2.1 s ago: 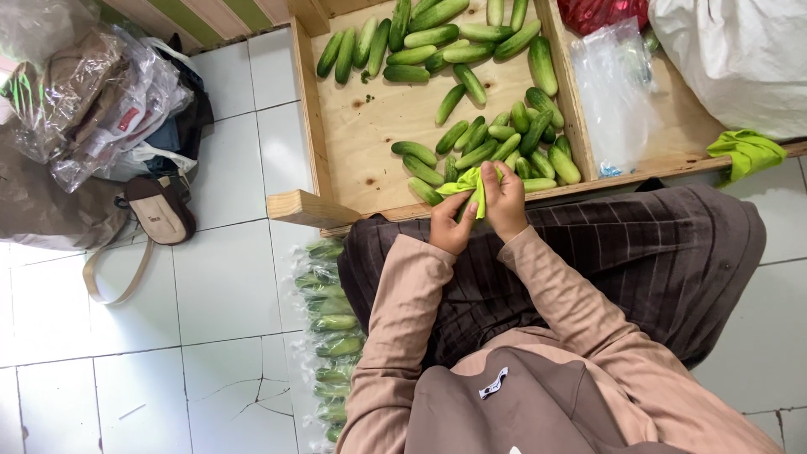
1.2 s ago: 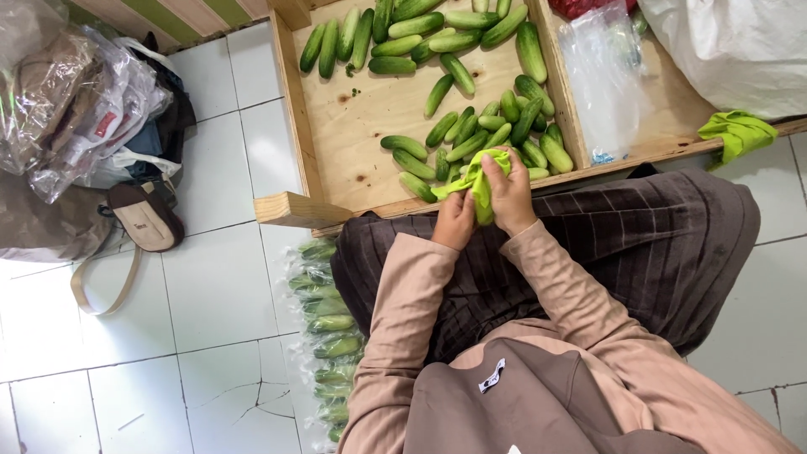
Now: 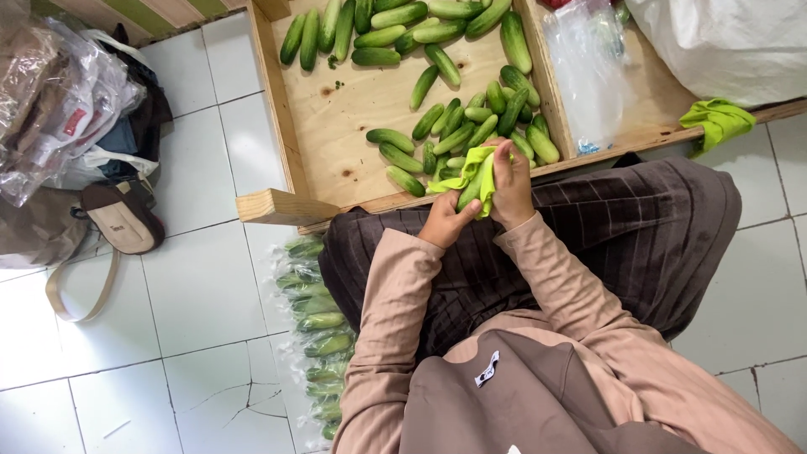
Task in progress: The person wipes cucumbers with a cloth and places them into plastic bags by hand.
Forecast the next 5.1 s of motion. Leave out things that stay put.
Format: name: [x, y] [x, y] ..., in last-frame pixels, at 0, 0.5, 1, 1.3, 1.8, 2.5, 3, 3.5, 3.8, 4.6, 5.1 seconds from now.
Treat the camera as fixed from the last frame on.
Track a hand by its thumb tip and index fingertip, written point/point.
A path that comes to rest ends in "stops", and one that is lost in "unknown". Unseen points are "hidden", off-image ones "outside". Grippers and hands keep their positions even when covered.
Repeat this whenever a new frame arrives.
small green cucumber: [470, 193] [462, 160] [460, 183] [449, 189] [440, 180] [402, 191] [418, 191] hidden hidden hidden [465, 194]
lime green cloth: [470, 177] [457, 183] [465, 199] [458, 211] [464, 206] [463, 197] [456, 188] [455, 198] [456, 197] [460, 206] [486, 194]
left hand: [481, 200]/[481, 196] [443, 188]/[474, 202] [438, 174]/[432, 142] [441, 177]/[446, 158] [430, 169]/[424, 156] [369, 164]/[383, 167] [443, 203]/[417, 170] [441, 206]/[444, 184] [433, 179]/[447, 182] [436, 180]/[444, 165] [440, 181]/[457, 193]
right hand: [510, 139]/[482, 154] [458, 177]/[458, 147] [471, 161]/[460, 188] [459, 158]/[453, 184] [469, 161]/[467, 192] [501, 168]/[465, 175] [473, 190]/[468, 170] [443, 204]/[450, 172] [446, 191]/[446, 175] [444, 201]/[450, 184] [503, 150]/[488, 154]

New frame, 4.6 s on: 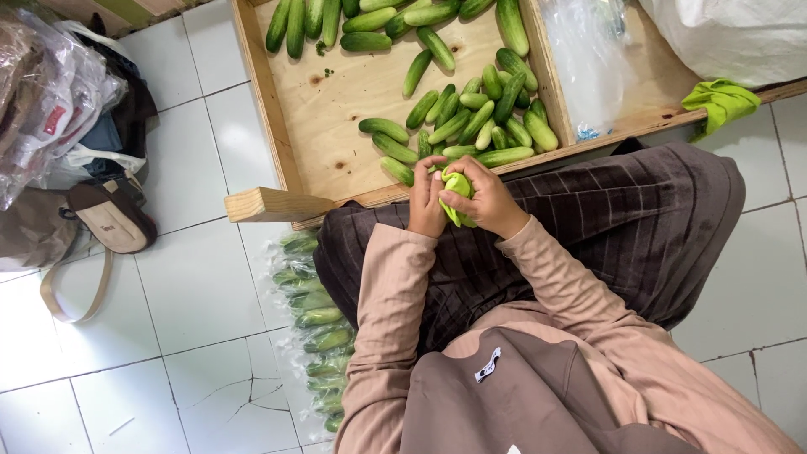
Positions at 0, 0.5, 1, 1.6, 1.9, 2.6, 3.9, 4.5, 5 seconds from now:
small green cucumber: hidden [462, 183] [463, 210] hidden hidden [442, 179] [440, 167] [425, 169] [426, 179]
lime green cloth: [456, 198] [483, 185] [457, 181] [464, 183] [464, 189] [461, 194] [465, 209] [457, 204] [467, 199]
left hand: [432, 171]/[439, 155] [436, 171]/[454, 183] [427, 169]/[450, 186] [430, 174]/[451, 185] [437, 177]/[456, 183] [433, 167]/[452, 182] [432, 161]/[444, 146] [421, 160]/[419, 146] [397, 153]/[404, 150]
right hand: [441, 193]/[446, 175] [501, 139]/[485, 142] [450, 192]/[453, 149] [460, 169]/[456, 155] [457, 168]/[453, 161] [460, 175]/[449, 161] [449, 182]/[433, 195] [447, 166]/[445, 197] [475, 171]/[467, 203]

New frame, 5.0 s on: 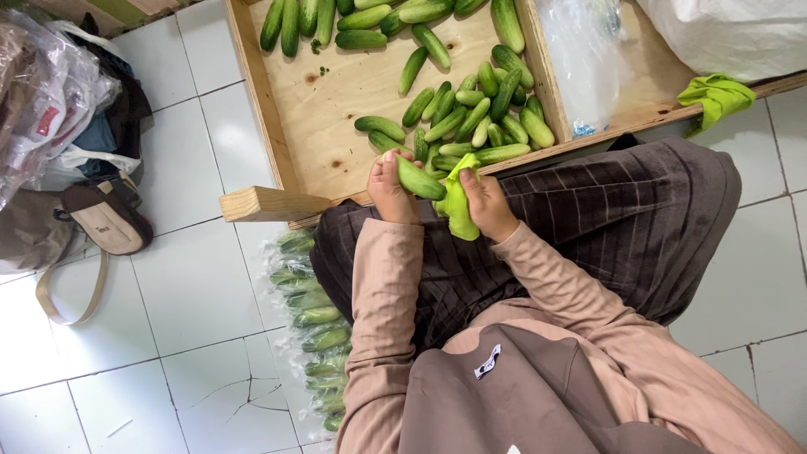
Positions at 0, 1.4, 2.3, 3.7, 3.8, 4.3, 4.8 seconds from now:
small green cucumber: [419, 179] [432, 173] hidden [279, 281] [255, 305] [272, 284] [400, 225]
lime green cloth: [460, 199] [486, 174] [452, 178] [338, 208] [306, 217] [267, 212] [258, 205]
left hand: [389, 154]/[396, 151] [453, 180]/[422, 154] [425, 174]/[424, 143] [264, 256]/[260, 262] [229, 283]/[235, 289] [228, 277]/[230, 270] [373, 210]/[381, 198]
right hand: [468, 171]/[460, 202] [514, 178]/[471, 172] [451, 185]/[443, 164] [344, 178]/[339, 173] [298, 179]/[302, 171] [215, 181]/[208, 176] [403, 208]/[386, 202]

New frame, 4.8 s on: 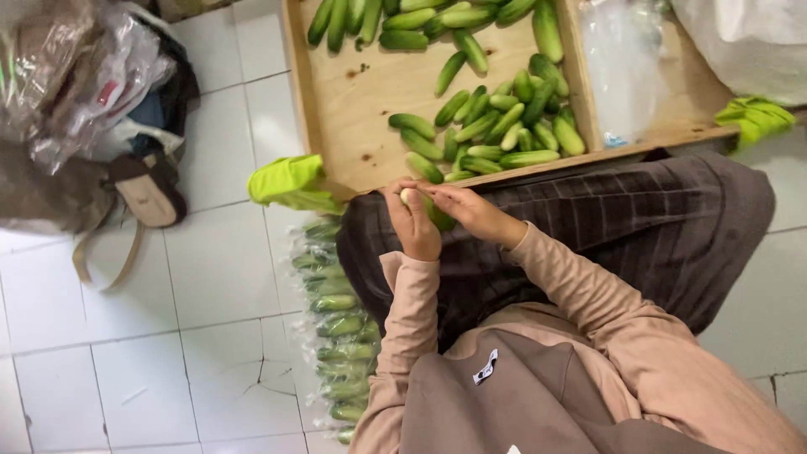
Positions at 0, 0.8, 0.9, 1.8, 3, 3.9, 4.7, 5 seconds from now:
small green cucumber: [429, 209] [712, 127] [720, 121] [714, 113] [654, 170] [551, 155] [528, 146] [509, 156]
small clear plastic bag: hidden hidden hidden hidden [603, 116] [497, 182] [485, 169] [488, 181]
left hand: [405, 192]/[412, 182] [618, 127]/[617, 124] [616, 124]/[617, 119] [619, 125]/[614, 128] [579, 127]/[578, 85] [510, 190]/[507, 186] [494, 183]/[479, 166] [494, 183]/[484, 160]
right hand: [433, 193]/[416, 187] [693, 137]/[717, 125] [699, 133]/[723, 122] [702, 125]/[720, 118] [610, 179]/[647, 146] [519, 177]/[526, 166] [532, 158]/[527, 135] [509, 166]/[509, 138]

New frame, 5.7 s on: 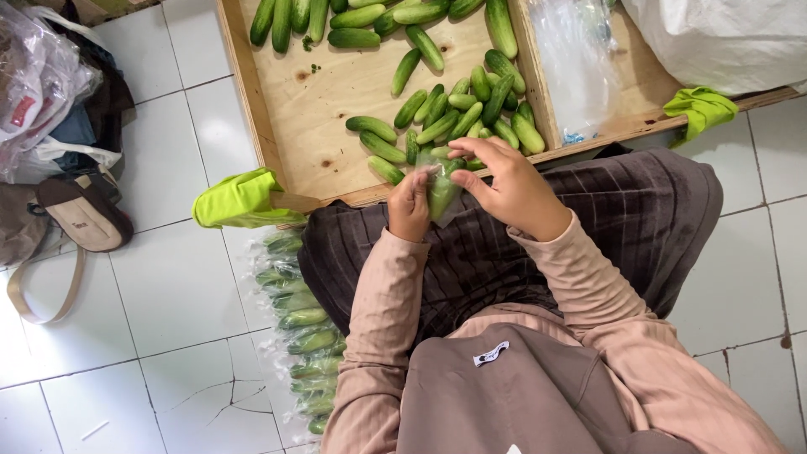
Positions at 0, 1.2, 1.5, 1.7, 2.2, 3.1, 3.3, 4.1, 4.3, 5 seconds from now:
small green cucumber: [441, 193] [439, 199] [440, 196] [445, 198] [464, 207] [472, 215] [480, 207] hidden hidden hidden
small clear plastic bag: [440, 185] [441, 190] [440, 189] [445, 192] [468, 200] [478, 210] [482, 204] [494, 215] [490, 215] [483, 195]
left hand: [421, 175]/[433, 168] [420, 180]/[437, 183] [421, 183]/[440, 183] [428, 181]/[439, 177] [447, 185]/[455, 182] [458, 199]/[453, 201] [454, 195]/[451, 197] [500, 205]/[492, 200] [497, 225]/[486, 185] [483, 203]/[481, 217]
right hand: [452, 173]/[451, 147] [464, 171]/[468, 179] [458, 177]/[461, 176] [466, 172]/[470, 175] [491, 176]/[494, 180] [502, 189]/[508, 189] [504, 189]/[508, 187] [492, 206]/[489, 181] [494, 207]/[494, 206] [517, 177]/[517, 172]

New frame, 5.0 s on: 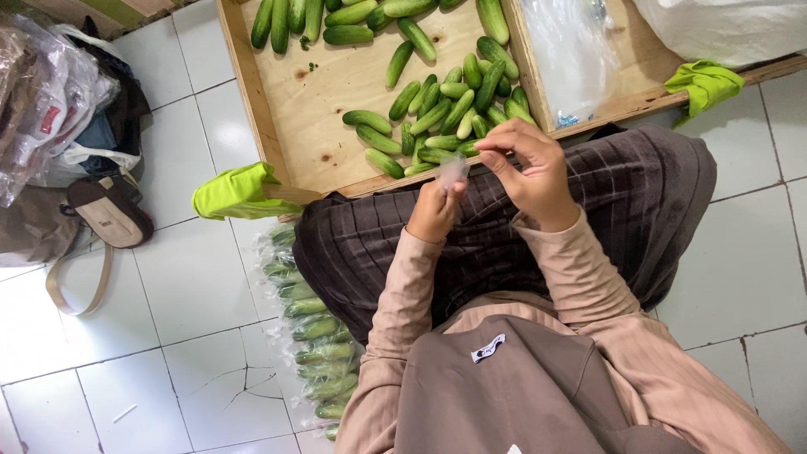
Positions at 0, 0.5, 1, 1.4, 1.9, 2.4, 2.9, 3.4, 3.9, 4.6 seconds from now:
small green cucumber: hidden hidden hidden hidden hidden [474, 201] [501, 201] [498, 170] [468, 153] [467, 166]
small clear plastic bag: [453, 173] [460, 170] [468, 168] [456, 179] [451, 173] [473, 195] [496, 205] [498, 167] [459, 154] [460, 166]
left hand: [458, 183]/[461, 198] [476, 193]/[478, 184] [459, 182]/[464, 184] [455, 179]/[454, 187] [443, 182]/[433, 181] [473, 180]/[468, 177] [452, 142]/[455, 144] [457, 141]/[455, 140] [444, 155]/[438, 157] [451, 168]/[451, 164]
right hand: [476, 150]/[475, 145] [455, 183]/[457, 181] [478, 141]/[475, 140] [458, 178]/[452, 163] [464, 161]/[472, 162] [453, 172]/[447, 174] [480, 181]/[454, 186] [478, 162]/[469, 169] [443, 168]/[446, 165] [460, 177]/[458, 173]

